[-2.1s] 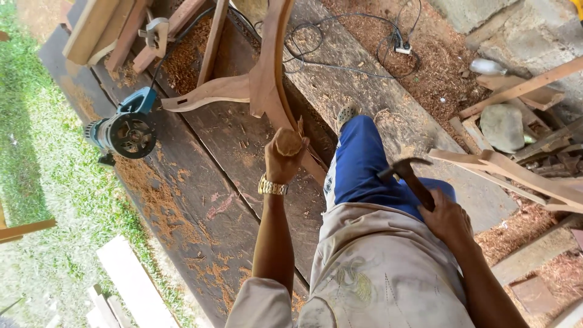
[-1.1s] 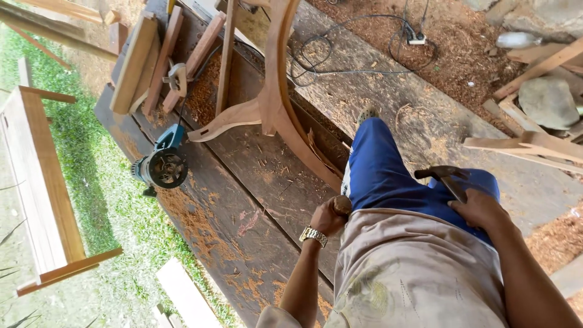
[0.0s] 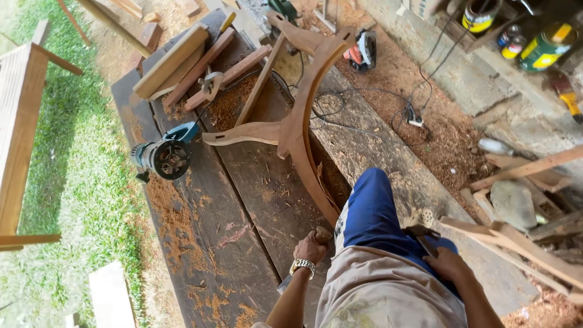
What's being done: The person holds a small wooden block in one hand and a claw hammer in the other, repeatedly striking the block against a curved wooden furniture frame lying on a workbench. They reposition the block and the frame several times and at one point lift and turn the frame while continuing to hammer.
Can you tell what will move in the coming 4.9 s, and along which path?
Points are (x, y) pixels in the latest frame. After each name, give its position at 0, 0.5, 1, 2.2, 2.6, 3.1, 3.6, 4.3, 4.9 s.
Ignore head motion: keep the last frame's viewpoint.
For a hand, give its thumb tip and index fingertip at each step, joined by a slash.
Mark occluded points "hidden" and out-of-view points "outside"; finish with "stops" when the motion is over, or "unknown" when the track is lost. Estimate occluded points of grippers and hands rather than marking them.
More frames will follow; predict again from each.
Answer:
wood chisel with worn wooden handle: (314, 244) (303, 262) (309, 267) (371, 183) (369, 180) (368, 174) (366, 176) (372, 183) (370, 183)
claw hammer: (428, 246) (432, 257) (444, 260) (489, 255) (473, 212) (424, 187) (423, 187) (449, 192) (437, 187)
left hand: (324, 243)/(319, 237) (320, 252)/(317, 244) (323, 255)/(316, 246) (395, 182)/(389, 173) (391, 177)/(385, 171) (390, 173)/(383, 163) (386, 172)/(382, 166) (391, 180)/(387, 174) (388, 178)/(384, 170)
right hand: (423, 257)/(436, 256) (427, 270)/(432, 263) (436, 268)/(440, 262) (472, 261)/(481, 257) (457, 220)/(464, 214) (419, 188)/(422, 179) (421, 199)/(423, 191) (439, 203)/(445, 191) (423, 199)/(426, 179)

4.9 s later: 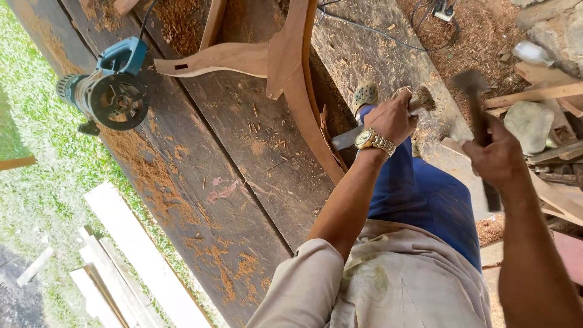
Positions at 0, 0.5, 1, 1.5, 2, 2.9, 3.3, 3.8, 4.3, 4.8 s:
wood chisel with worn wooden handle: (386, 120) (383, 139) (290, 151) (327, 142) (330, 126) (340, 148) (342, 157) (330, 145) (326, 146) (322, 141)
claw hammer: (481, 130) (461, 154) (489, 206) (468, 192) (471, 202) (474, 201) (480, 202) (470, 205) (379, 194) (372, 184)
left hand: (413, 114)/(408, 101) (411, 134)/(407, 123) (313, 148)/(307, 147) (355, 152)/(342, 138) (363, 138)/(351, 125) (367, 161)/(356, 145) (368, 169)/(357, 154) (358, 154)/(347, 139) (350, 156)/(347, 143) (347, 154)/(342, 140)
right hand: (457, 146)/(467, 116) (444, 167)/(457, 148) (471, 217)/(480, 212) (453, 207)/(468, 203) (455, 219)/(470, 214) (460, 217)/(474, 211) (462, 216)/(476, 211) (449, 221)/(477, 197) (386, 224)/(394, 186) (385, 214)/(391, 174)

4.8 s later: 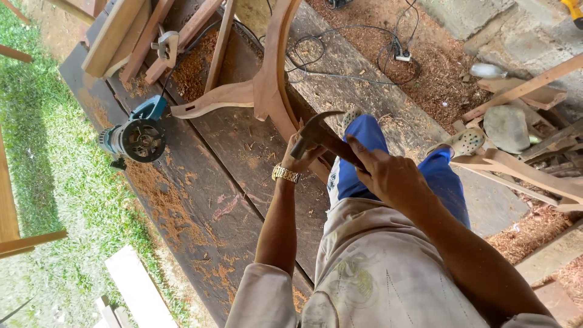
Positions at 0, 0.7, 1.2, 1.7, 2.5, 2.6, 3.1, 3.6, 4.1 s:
wood chisel with worn wooden handle: (307, 141) (307, 132) (304, 132) (305, 137) (308, 140) (316, 143) (300, 191) (311, 230) (279, 225)
claw hammer: (341, 149) (374, 147) (373, 141) (334, 141) (454, 186) (452, 183) (429, 191) (435, 188) (482, 213)
left hand: (328, 149)/(323, 139) (325, 134)/(323, 124) (323, 136)/(320, 132) (321, 126)/(319, 120) (337, 136)/(333, 130) (342, 140)/(336, 136) (304, 173)/(300, 172) (310, 217)/(309, 213) (303, 213)/(291, 212)
right hand: (358, 174)/(352, 136) (380, 170)/(384, 136) (378, 165)/(384, 130) (349, 169)/(345, 130) (438, 196)/(452, 194) (438, 198)/(452, 192) (427, 205)/(436, 203) (431, 200)/(441, 202) (463, 220)/(475, 224)

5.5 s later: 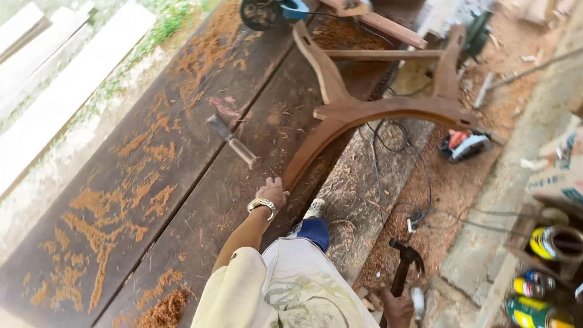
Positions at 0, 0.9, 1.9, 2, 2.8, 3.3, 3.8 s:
claw hammer: (401, 275) (371, 111) (339, 134) (332, 134) (355, 132) (348, 156) (349, 173)
curved wooden furniture frame: (344, 113) (344, 128) (309, 145) (306, 145) (327, 154) (311, 160) (304, 147)
left hand: (289, 194)/(278, 184) (268, 189)/(261, 180) (227, 209)/(213, 205) (233, 212)/(222, 215) (298, 158)/(293, 162) (278, 151)/(274, 147) (264, 135)/(255, 133)
right hand: (383, 285)/(392, 290) (367, 127)/(376, 109) (332, 143)/(333, 138) (326, 143)/(330, 141) (350, 146)/(350, 142) (334, 161)/(333, 150) (333, 182)/(333, 176)

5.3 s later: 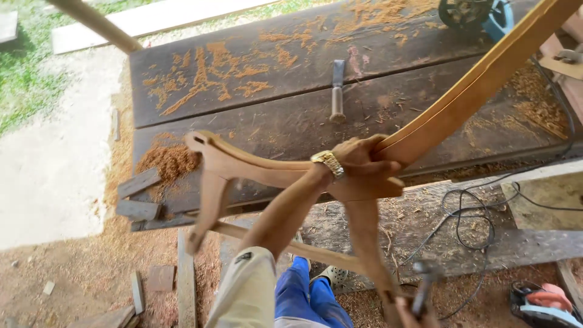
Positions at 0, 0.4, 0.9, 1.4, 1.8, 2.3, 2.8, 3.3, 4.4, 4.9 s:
wood chisel with worn wooden handle: (338, 90) (338, 90) (338, 90) (338, 90) (338, 90) (338, 90) (338, 90) (338, 90) (542, 145) outside
claw hammer: hidden (402, 310) (420, 326) (397, 325) outside outside outside outside (363, 311) (352, 316)
curved wooden furniture frame: (363, 180) (296, 193) (284, 204) (271, 212) (259, 215) (252, 206) (280, 210) (400, 221) (450, 209) (450, 209)
left hand: (395, 170)/(388, 140) (331, 192)/(326, 178) (316, 214)/(306, 194) (330, 225)/(337, 192) (329, 234)/(340, 204) (389, 230)/(401, 196) (396, 229)/(408, 202) (378, 235)/(390, 203) (522, 168)/(548, 163) (574, 213)/(567, 209)

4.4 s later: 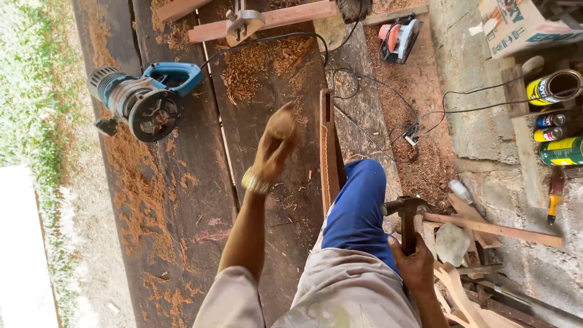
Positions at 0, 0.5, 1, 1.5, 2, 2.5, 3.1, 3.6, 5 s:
wood chisel with worn wooden handle: (281, 130) (307, 82) (311, 90) (323, 84) (324, 87) (333, 87) (345, 90) (346, 91) (339, 101)
claw hammer: (408, 232) (412, 238) (399, 240) (403, 242) (402, 242) (402, 243) (401, 241) (403, 224) (370, 116)
left hand: (297, 137)/(290, 108) (329, 91)/(324, 87) (331, 98)/(323, 99) (340, 94)/(331, 91) (342, 99)/(334, 95) (349, 99)/(339, 95) (357, 105)/(351, 96) (357, 107)/(353, 96) (351, 115)/(350, 102)
right hand: (390, 240)/(397, 233) (393, 245)/(401, 239) (385, 246)/(396, 239) (386, 248)/(397, 243) (387, 248)/(398, 243) (387, 249)/(398, 244) (386, 247)/(397, 242) (389, 230)/(401, 225) (367, 138)/(383, 125)

